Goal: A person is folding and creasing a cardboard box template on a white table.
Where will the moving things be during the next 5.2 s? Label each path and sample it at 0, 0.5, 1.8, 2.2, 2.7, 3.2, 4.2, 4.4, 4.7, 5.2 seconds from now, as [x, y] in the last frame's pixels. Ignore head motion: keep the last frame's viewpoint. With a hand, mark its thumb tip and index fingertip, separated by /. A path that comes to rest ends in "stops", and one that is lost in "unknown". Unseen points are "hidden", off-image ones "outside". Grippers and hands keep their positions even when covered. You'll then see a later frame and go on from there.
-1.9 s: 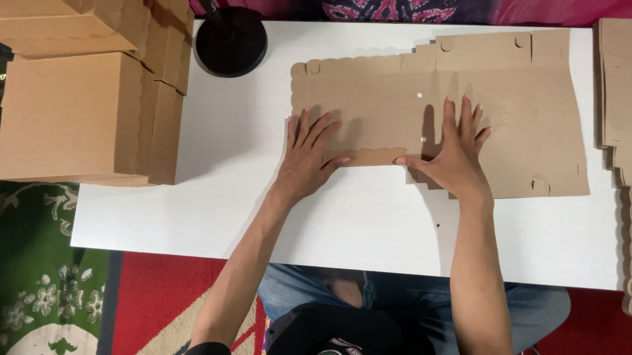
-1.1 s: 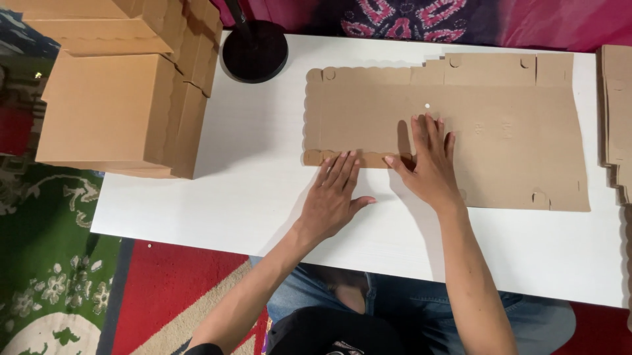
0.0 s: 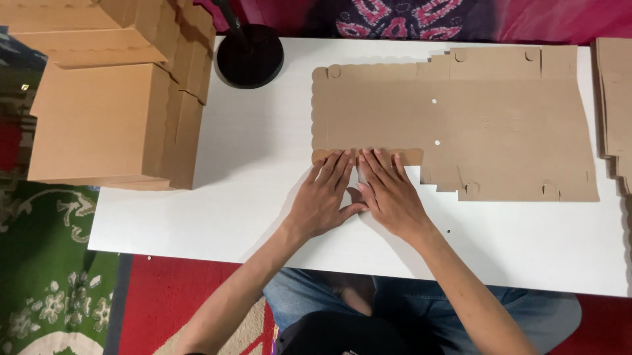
left hand: [368, 208]/[351, 160] [379, 191]/[367, 152] [370, 161]/[368, 150] [370, 162]/[370, 149] [366, 163]/[366, 150] [362, 164]/[364, 155] stops
right hand: [359, 187]/[359, 158] [362, 180]/[370, 153] [376, 172]/[382, 153] [377, 172]/[384, 153] [364, 176]/[367, 158] [365, 179]/[366, 152] [403, 166]/[410, 147] [369, 173]/[372, 146] [410, 162]/[417, 145] [402, 167]/[408, 147]

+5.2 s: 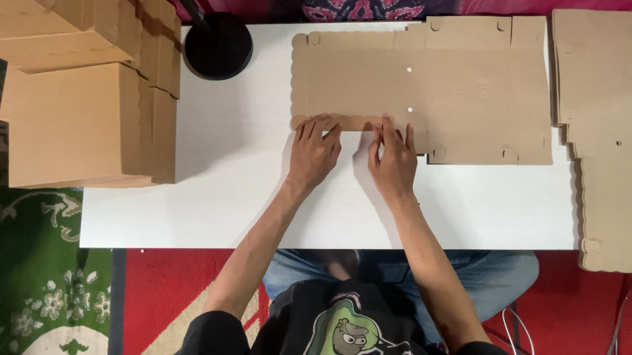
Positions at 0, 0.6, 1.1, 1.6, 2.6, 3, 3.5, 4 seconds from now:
left hand: [337, 133]/[341, 125] [337, 134]/[341, 125] [336, 133]/[340, 125] [335, 135]/[338, 126] [337, 138]/[342, 127] [337, 142]/[333, 126] [315, 125]/[310, 105] [293, 126]/[300, 104]
right hand: [377, 138]/[382, 117] [367, 139]/[372, 122] [357, 142]/[362, 123] [344, 149]/[349, 117] [354, 149]/[360, 114] [365, 143]/[371, 115] stops

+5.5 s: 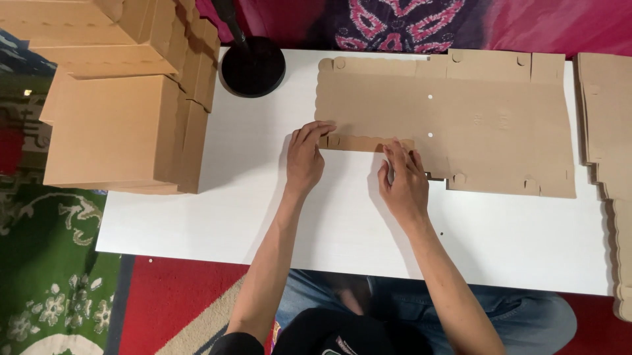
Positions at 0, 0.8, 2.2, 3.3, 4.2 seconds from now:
left hand: [316, 145]/[336, 129] [312, 145]/[328, 127] [332, 144]/[331, 125] [325, 146]/[335, 125] [331, 147]/[340, 135]
right hand: [383, 162]/[390, 141] [372, 180]/[374, 155] [370, 166]/[372, 150] [357, 166]/[348, 156] [351, 171]/[344, 160]

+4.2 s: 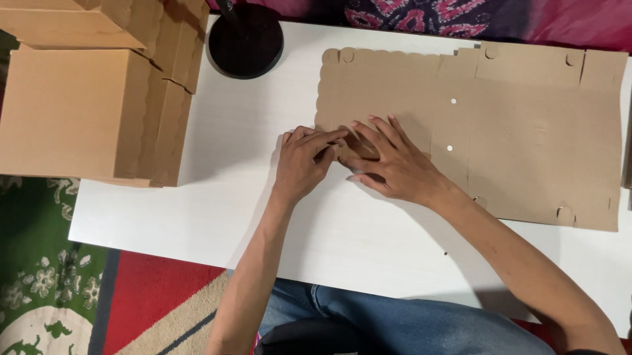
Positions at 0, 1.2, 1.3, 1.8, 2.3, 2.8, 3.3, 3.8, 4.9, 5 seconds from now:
flat brown cardboard box template: [473, 127] [476, 131] [482, 131] [474, 129] [470, 127] [455, 126] [435, 132] [428, 136] [432, 141] [431, 140]
left hand: [334, 148]/[346, 135] [345, 157]/[353, 150] [346, 156]/[355, 152] [383, 185]/[370, 157] [387, 193]/[367, 156] [361, 193]/[348, 163] [352, 179]/[331, 167] [402, 170]/[386, 137] stops
right hand: [356, 176]/[349, 162] [416, 188]/[416, 177] [401, 186]/[401, 171] [404, 170]/[395, 162] [400, 170]/[391, 160] [389, 182]/[385, 159] [416, 194]/[417, 159] [402, 174]/[426, 131] [414, 184]/[469, 118] [425, 184]/[484, 119]

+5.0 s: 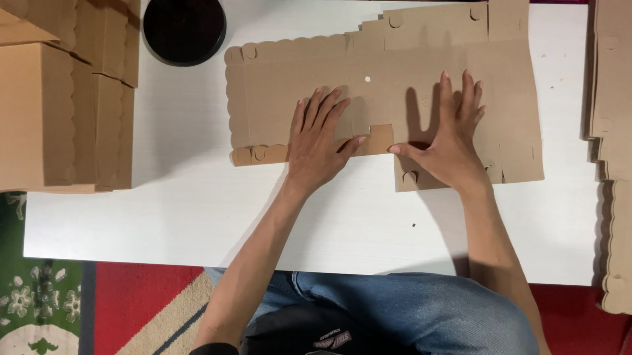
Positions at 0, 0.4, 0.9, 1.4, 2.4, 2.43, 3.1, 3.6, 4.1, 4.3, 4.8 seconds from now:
left hand: [365, 140]/[348, 102] [374, 152]/[353, 102] [370, 155]/[352, 97] [367, 152]/[359, 104] [368, 222]/[389, 168] [368, 223]/[391, 168] [373, 219]/[402, 168] [369, 216]/[391, 168] [373, 211]/[392, 168] stops
right hand: [388, 149]/[443, 72] [381, 150]/[432, 71] [374, 150]/[416, 79] [371, 156]/[408, 84] [403, 151]/[420, 94] [404, 152]/[420, 94] [404, 150]/[420, 96] [401, 150]/[418, 96] stops

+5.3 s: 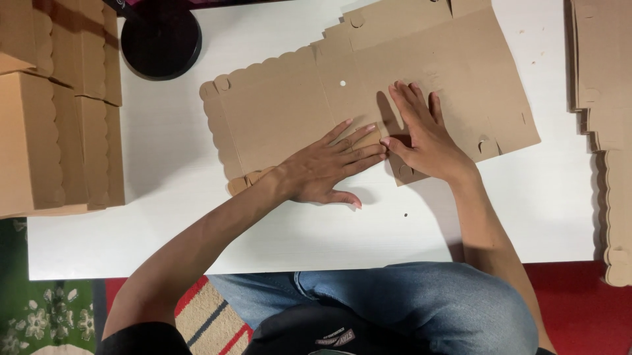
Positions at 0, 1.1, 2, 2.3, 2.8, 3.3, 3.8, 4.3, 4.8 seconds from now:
flat brown cardboard box template: [370, 100] [368, 94] [369, 93] [369, 92] [370, 94] [370, 85] stops
left hand: [360, 208]/[383, 158] [339, 157]/[360, 136] [350, 149]/[368, 133] [344, 148]/[367, 130] [340, 148]/[367, 128] [342, 145]/[365, 122] stops
right hand: [384, 139]/[390, 86] [359, 166]/[357, 156] [358, 185]/[357, 152] [346, 191]/[343, 162] [355, 178]/[356, 147] [366, 163]/[375, 133] [354, 177]/[358, 145] [357, 175]/[358, 147] [372, 160]/[375, 137]

